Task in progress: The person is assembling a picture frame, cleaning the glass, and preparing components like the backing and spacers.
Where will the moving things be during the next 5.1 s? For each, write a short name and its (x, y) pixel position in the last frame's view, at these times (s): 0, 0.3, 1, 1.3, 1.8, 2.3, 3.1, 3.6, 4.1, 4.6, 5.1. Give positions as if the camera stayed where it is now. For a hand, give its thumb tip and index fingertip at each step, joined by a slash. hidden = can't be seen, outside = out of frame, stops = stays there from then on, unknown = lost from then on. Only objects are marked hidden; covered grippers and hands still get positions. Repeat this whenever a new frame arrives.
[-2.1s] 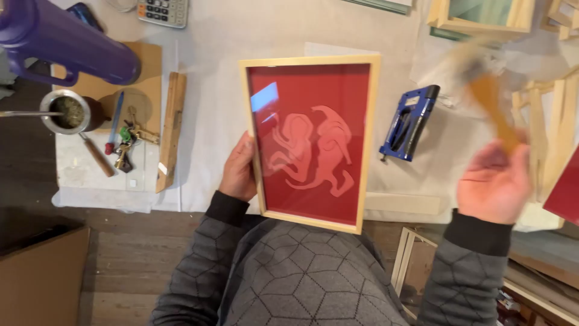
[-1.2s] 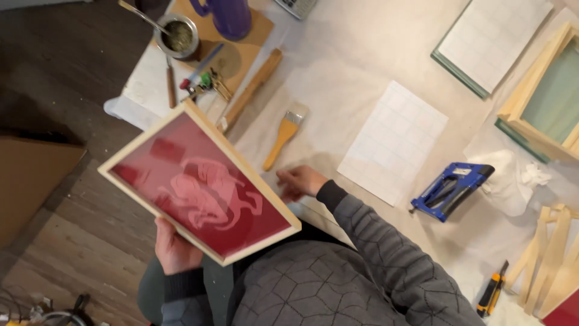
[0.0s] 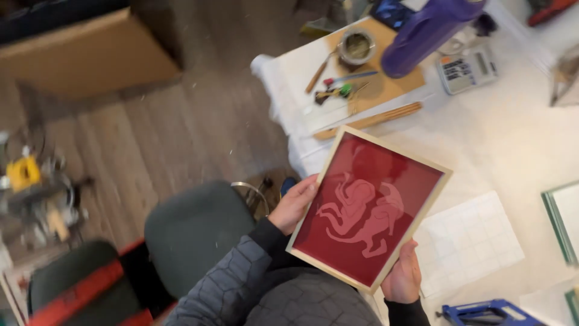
framed red picture with pink figures: (366, 208) (377, 286) outside outside outside outside outside outside outside outside outside
left hand: (315, 188)/(328, 180) (317, 274)/(329, 259) outside outside outside outside outside outside outside outside outside
right hand: (418, 245)/(396, 224) (436, 304)/(410, 279) outside outside outside outside outside outside outside outside outside

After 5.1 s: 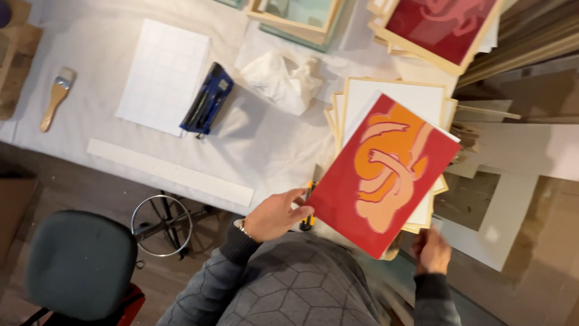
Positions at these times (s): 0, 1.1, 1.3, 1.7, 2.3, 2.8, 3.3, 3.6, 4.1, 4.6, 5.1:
blue staple gun: (207, 100) (228, 115) (238, 125) (240, 139) stops
white grid-printed backing sheets: (163, 78) (163, 78) (179, 81) (189, 86) outside outside stops
empty light wooden frame: (297, 13) (297, 13) (297, 13) (297, 13) (297, 13) (297, 13) outside (91, 60) (160, 94) (157, 81) (157, 81)
bunch of light wooden frames: (295, 19) (295, 19) (295, 19) (295, 19) (295, 19) (295, 19) (295, 19) (295, 19) (295, 19) (295, 19) outside
left hand: (310, 210)/(305, 193) (149, 121)/(121, 89) (146, 119)/(121, 83) (145, 105)/(147, 101) outside outside (77, 79)/(73, 70) (67, 98)/(66, 87) (119, 43)/(111, 25) (118, 40)/(109, 20) (117, 39)/(108, 19)
right hand: (430, 227)/(416, 234) (207, 105)/(218, 114) (209, 127)/(234, 126) (209, 132)/(225, 122) (212, 95)/(224, 85) (266, 17)/outside outside outside (146, 36)/(145, 29) (286, 31)/(291, 8) outside

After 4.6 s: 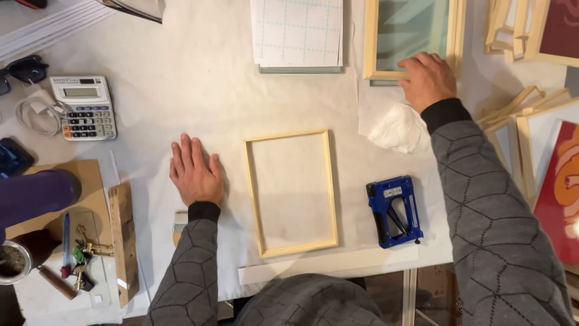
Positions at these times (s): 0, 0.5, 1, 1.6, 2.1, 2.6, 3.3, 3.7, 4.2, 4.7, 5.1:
bunch of light wooden frames: (413, 33) (413, 15) (315, 18) (310, 29) stops
larger crumpled white tissue: (396, 129) (396, 129) (396, 129) (396, 129) (396, 129) (340, 158) (345, 81) (366, 60) (363, 65) (361, 69) (384, 68)
smaller crumpled white tissue: (438, 110) (438, 110) (438, 110) (438, 110) (438, 110) (438, 110) (471, 80) (452, 70) (444, 81) (440, 85) (440, 86)
left hand: (214, 154)/(195, 137) (212, 153)/(193, 136) (211, 152)/(191, 134) (208, 150)/(189, 134) (207, 149)/(187, 133) (320, 162)/(306, 136) (345, 82)/(334, 77) (372, 66)/(363, 59) (369, 65)/(358, 63) (361, 62)/(356, 65) (379, 51)/(377, 50)
right hand: (400, 82)/(404, 59) (399, 60)/(399, 55) (325, 58)/(318, 57) (403, 90)/(410, 80) (398, 125)/(414, 105) (352, 155)/(356, 138) (461, 88)/(475, 75) (454, 69)/(460, 66) (446, 74)/(447, 75) (445, 76)/(444, 76) (446, 75)/(449, 73)

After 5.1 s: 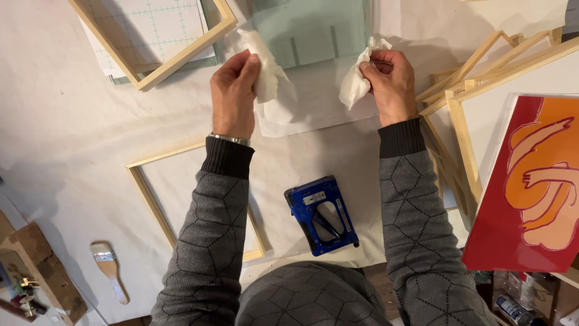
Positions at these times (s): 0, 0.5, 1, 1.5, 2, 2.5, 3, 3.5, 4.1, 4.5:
empty light wooden frame: (194, 206) (194, 206) (194, 206) (194, 206) (194, 206) (221, 215) (208, 240) (203, 252) (207, 248) (210, 240)
larger crumpled white tissue: (267, 74) (272, 81) (266, 168) (233, 261) outside (123, 207) hidden hidden hidden hidden
smaller crumpled white tissue: (360, 75) (364, 80) (342, 172) (288, 231) (359, 255) (389, 293) (342, 258) (281, 237) (269, 232) (268, 231)
clear glass pane: (308, 29) (310, 35) (297, 111) (264, 223) (337, 227) (383, 232) (313, 227) (225, 234) (224, 231) (224, 226)
left hand: (251, 56)/(258, 50) (257, 76)/(261, 68) (251, 163)/(249, 158) (233, 257)/(232, 243) (121, 301)/(136, 310) (174, 166)/(171, 163) (151, 262)/(143, 254) (135, 269)/(132, 254) (139, 266)/(136, 239) (143, 259)/(137, 234)
right hand: (364, 61)/(372, 55) (371, 71)/(376, 63) (357, 168)/(348, 151) (294, 255)/(288, 233) (362, 284)/(368, 253) (397, 318)/(401, 292) (355, 272)/(349, 251) (285, 234)/(277, 224) (271, 230)/(264, 221) (271, 230)/(264, 220)

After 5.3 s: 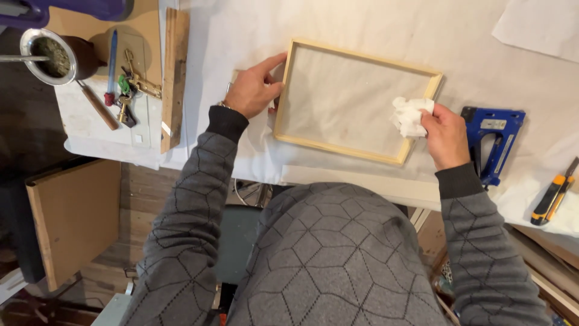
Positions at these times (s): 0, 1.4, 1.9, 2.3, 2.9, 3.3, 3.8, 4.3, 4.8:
larger crumpled white tissue: hidden hidden (322, 127) outside hidden hidden hidden hidden hidden
smaller crumpled white tissue: (413, 117) (394, 112) (342, 92) hidden hidden hidden hidden hidden hidden
long white cardboard strip: (373, 183) (373, 183) (373, 183) (373, 183) (367, 184) (349, 209) (345, 212) (322, 178) (333, 188)
left hand: (279, 87)/(285, 54) (267, 93)/(258, 89) (335, 97)/(343, 91) outside (294, 184)/(305, 166) (280, 201)/(281, 194) (271, 201)/(270, 197) (231, 183)/(230, 184) (252, 181)/(252, 168)
right hand: (424, 112)/(415, 103) (391, 125)/(395, 112) (365, 140)/(365, 126) (412, 183)/(420, 175) (401, 202)/(407, 180) (391, 225)/(389, 218) (385, 227)/(387, 224) (394, 189)/(391, 188) (413, 207)/(421, 204)

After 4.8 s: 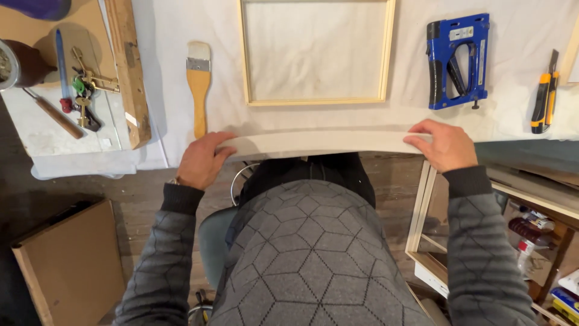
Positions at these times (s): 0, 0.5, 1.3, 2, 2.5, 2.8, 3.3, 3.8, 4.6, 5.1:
flat brush with wooden handle: (199, 85) (199, 85) (199, 85) (231, 79) (378, 44) (433, 34) (397, 51) (252, 104) (344, 106) (205, 125)
empty light wooden frame: (317, 50) (317, 50) (314, 40) (310, 40) (308, 35) (298, 39) (314, 20) (266, 48) (273, 28) (293, 32)
clear glass pane: (317, 50) (317, 50) (314, 40) (310, 40) (308, 35) (298, 39) (314, 20) (266, 48) (273, 28) (293, 32)
left hand: (235, 150)/(233, 138) (244, 109)/(234, 91) (236, 62)/(235, 48) (247, 89)/(239, 87) outside outside outside outside outside outside
right hand: (407, 138)/(414, 134) (393, 103)/(406, 85) (380, 74)/(386, 56) (316, 115)/(311, 102) (400, 69)/(394, 54) (424, 75)/(432, 39) (400, 77)/(402, 66) (270, 148)/(266, 137) (355, 138)/(354, 122) (237, 158)/(226, 150)

